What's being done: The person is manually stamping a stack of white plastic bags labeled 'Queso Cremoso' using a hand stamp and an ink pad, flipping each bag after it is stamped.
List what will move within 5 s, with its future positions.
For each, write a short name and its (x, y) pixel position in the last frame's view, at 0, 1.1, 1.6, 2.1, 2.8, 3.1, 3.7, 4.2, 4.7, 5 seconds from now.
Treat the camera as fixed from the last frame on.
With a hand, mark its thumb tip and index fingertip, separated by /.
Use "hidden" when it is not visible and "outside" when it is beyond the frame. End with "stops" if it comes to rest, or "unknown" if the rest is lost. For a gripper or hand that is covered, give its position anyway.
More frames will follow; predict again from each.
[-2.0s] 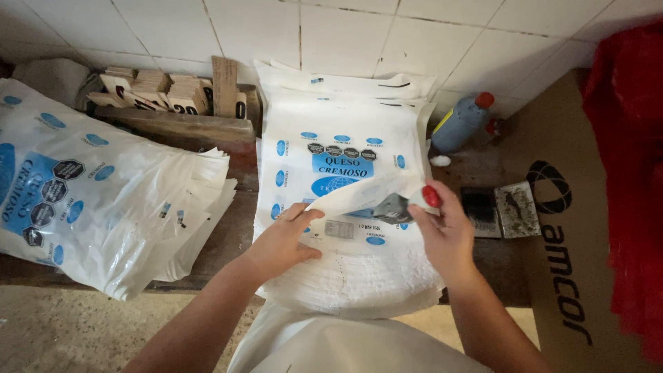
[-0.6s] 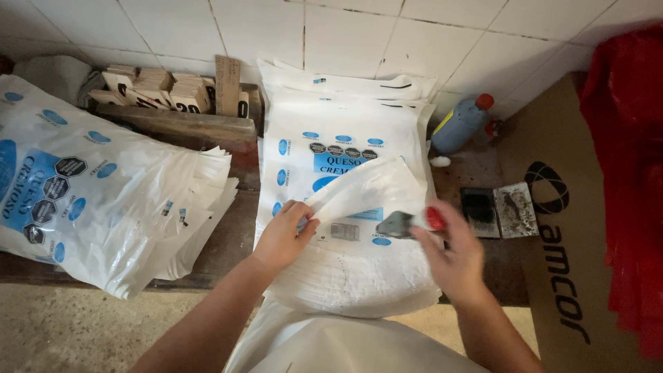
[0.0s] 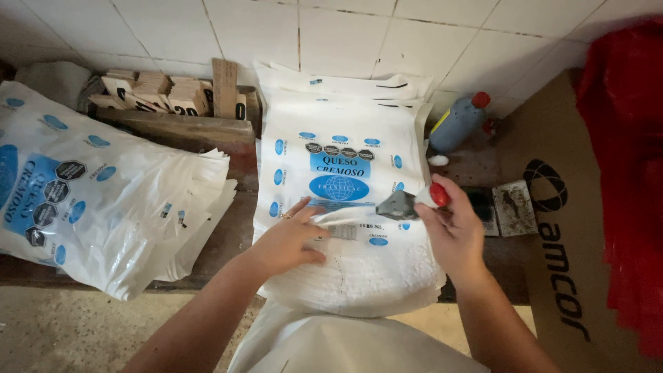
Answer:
hand stamp with red knob: (412, 202) (402, 197) (429, 221) (375, 216) (439, 227) (440, 229) (371, 230) (481, 182) (494, 196) (493, 194)
left hand: (324, 256)/(332, 237) (326, 259)/(330, 236) (321, 232)/(325, 230) (313, 240)/(323, 242) (315, 262)/(325, 241) (319, 245)/(323, 242) (311, 224)/(309, 217) (324, 269)/(327, 236) (319, 263)/(327, 239) (321, 253)/(326, 233)
right hand: (420, 208)/(440, 179) (405, 199)/(420, 173) (446, 228)/(463, 198) (371, 223)/(379, 200) (452, 232)/(469, 202) (454, 236)/(473, 205) (373, 234)/(380, 211) (494, 187)/(517, 164) (498, 196)/(512, 177) (499, 194)/(512, 176)

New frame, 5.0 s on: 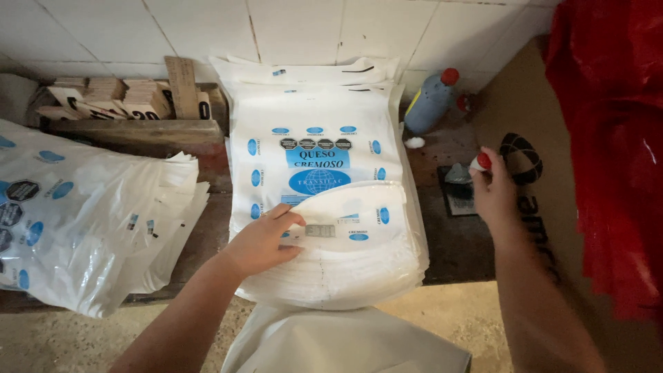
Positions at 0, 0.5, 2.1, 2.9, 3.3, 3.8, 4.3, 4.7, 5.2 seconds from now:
hand stamp with red knob: (467, 171) (385, 213) (456, 224) (428, 224) (400, 229) (364, 201) (410, 219) (353, 221) (413, 197)
stack of white Queso Cremoso plastic bags: (320, 188) (319, 189) (304, 166) (317, 188) (314, 189) (316, 189) (318, 190) (320, 188) (306, 187)
left hand: (296, 249)/(301, 229) (285, 214)/(286, 205) (382, 228)/(390, 238) (286, 243)/(283, 241) (291, 225)/(274, 234) (289, 267)/(295, 241) (291, 236)/(292, 233) (277, 221)/(277, 209) (275, 272)/(282, 236)
right hand: (473, 171)/(485, 151) (394, 216)/(406, 186) (470, 232)/(489, 204) (441, 230)/(458, 200) (411, 238)/(423, 204) (366, 208)/(374, 181) (421, 225)/(438, 192) (353, 227)/(355, 203) (423, 201)/(437, 171)

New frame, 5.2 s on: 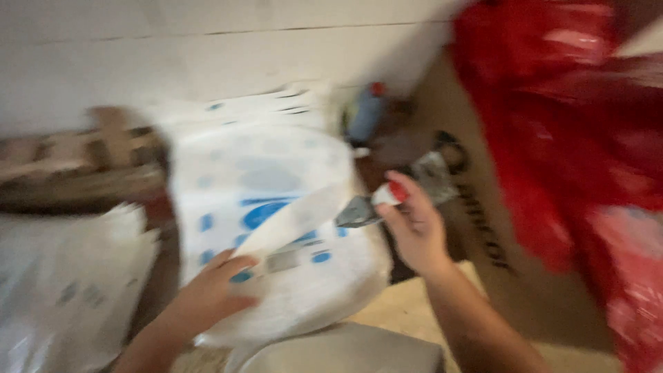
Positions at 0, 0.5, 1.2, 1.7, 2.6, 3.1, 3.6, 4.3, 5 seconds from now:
hand stamp with red knob: (371, 205) (439, 174) (425, 166) (429, 172) (349, 214) (362, 223) (330, 255) (339, 260) (336, 259)
stack of white Queso Cremoso plastic bags: (271, 212) (249, 202) (290, 203) (286, 205) (281, 210) stops
left hand: (252, 303)/(255, 265) (246, 294)/(245, 278) (270, 291)/(271, 260) (264, 277)/(268, 264) (229, 156)/(219, 134) (295, 290)/(292, 244) (326, 270)/(324, 247) (336, 275)/(332, 252) (335, 269)/(331, 250)
right hand: (380, 207)/(388, 177) (438, 185)/(449, 161) (430, 168)/(432, 147) (446, 176)/(456, 153) (359, 222)/(369, 189) (384, 219)/(374, 201) (346, 267)/(340, 232) (355, 272)/(347, 242) (352, 276)/(348, 242)

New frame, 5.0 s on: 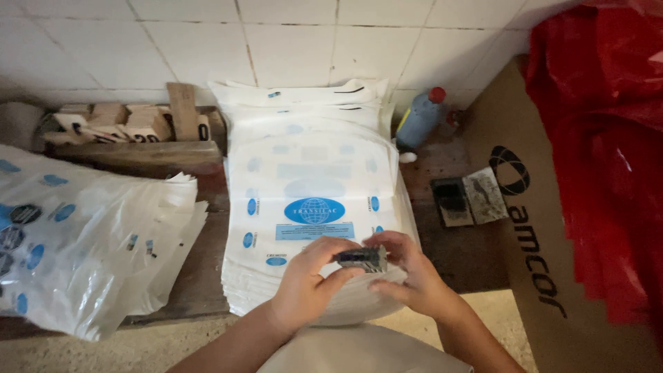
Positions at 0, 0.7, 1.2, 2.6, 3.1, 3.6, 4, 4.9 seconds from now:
hand stamp with red knob: (362, 259) (465, 174) (463, 184) (469, 255) (364, 232) (389, 222) (425, 245) (398, 257)
left hand: (360, 269)/(358, 250) (272, 285)/(279, 259) (279, 268)/(282, 268) (308, 244)/(292, 229) (345, 239)/(338, 221) (293, 296)/(289, 286) (279, 263)/(273, 261) (298, 245)/(279, 248)
right hand: (375, 279)/(375, 244) (467, 173)/(472, 152) (471, 183)/(481, 164) (482, 262)/(503, 235) (350, 238)/(356, 211) (396, 226)/(410, 195) (433, 251)/(452, 221) (403, 267)/(417, 233)

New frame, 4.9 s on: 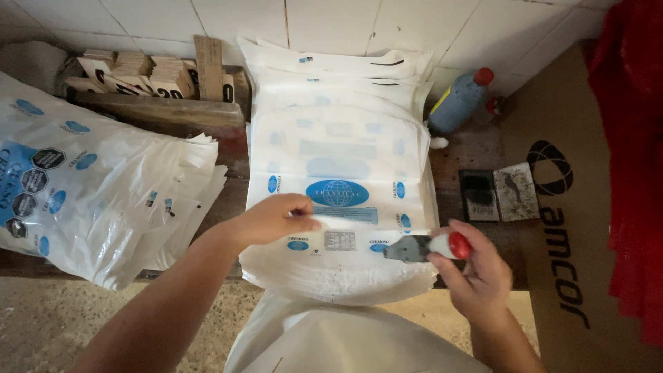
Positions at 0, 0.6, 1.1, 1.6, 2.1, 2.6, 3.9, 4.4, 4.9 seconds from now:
hand stamp with red knob: (426, 248) (396, 209) (401, 237) (411, 207) (383, 235) (432, 212) (384, 212) (500, 179) (504, 170)
left hand: (319, 222)/(299, 222) (284, 250)/(287, 246) (297, 193)/(283, 196) (285, 250)/(290, 246) (282, 170)/(267, 148) (280, 247)/(276, 246) (282, 268)/(296, 247) (287, 218)/(283, 215) (301, 244)/(313, 218)
right hand: (429, 258)/(450, 225) (399, 215)/(413, 187) (404, 248)/(423, 217) (416, 215)/(434, 189) (384, 247)/(395, 223) (438, 218)/(458, 188) (385, 212)/(397, 187) (504, 178)/(524, 158) (505, 173)/(526, 154)

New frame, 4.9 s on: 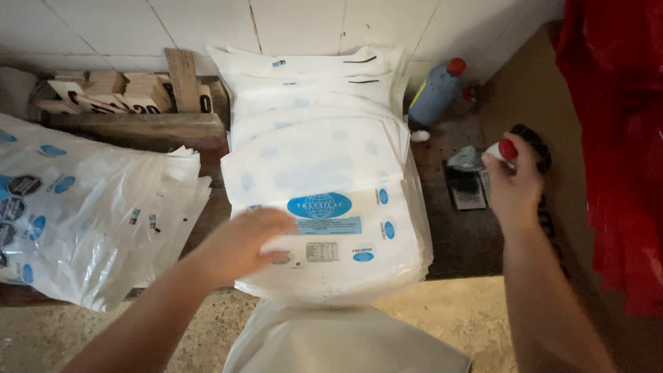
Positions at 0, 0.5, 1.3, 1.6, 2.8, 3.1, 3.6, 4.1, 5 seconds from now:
hand stamp with red knob: (482, 156) (357, 224) (432, 237) (354, 231) (396, 238) (350, 231) (432, 207) (350, 237) (475, 166)
left hand: (287, 248)/(297, 221) (291, 280)/(300, 258) (250, 202)/(253, 204) (269, 248)/(279, 223) (277, 217)/(259, 220) (275, 224)/(276, 187) (270, 246)/(273, 246) (287, 217)/(276, 183) (272, 267)/(275, 265)
right hand: (482, 160)/(502, 139) (352, 233)/(357, 208) (437, 243)/(458, 206) (351, 232)/(356, 208) (404, 248)/(419, 216) (348, 237)/(354, 214) (440, 209)/(456, 178) (348, 241)/(351, 219) (481, 164)/(488, 145)

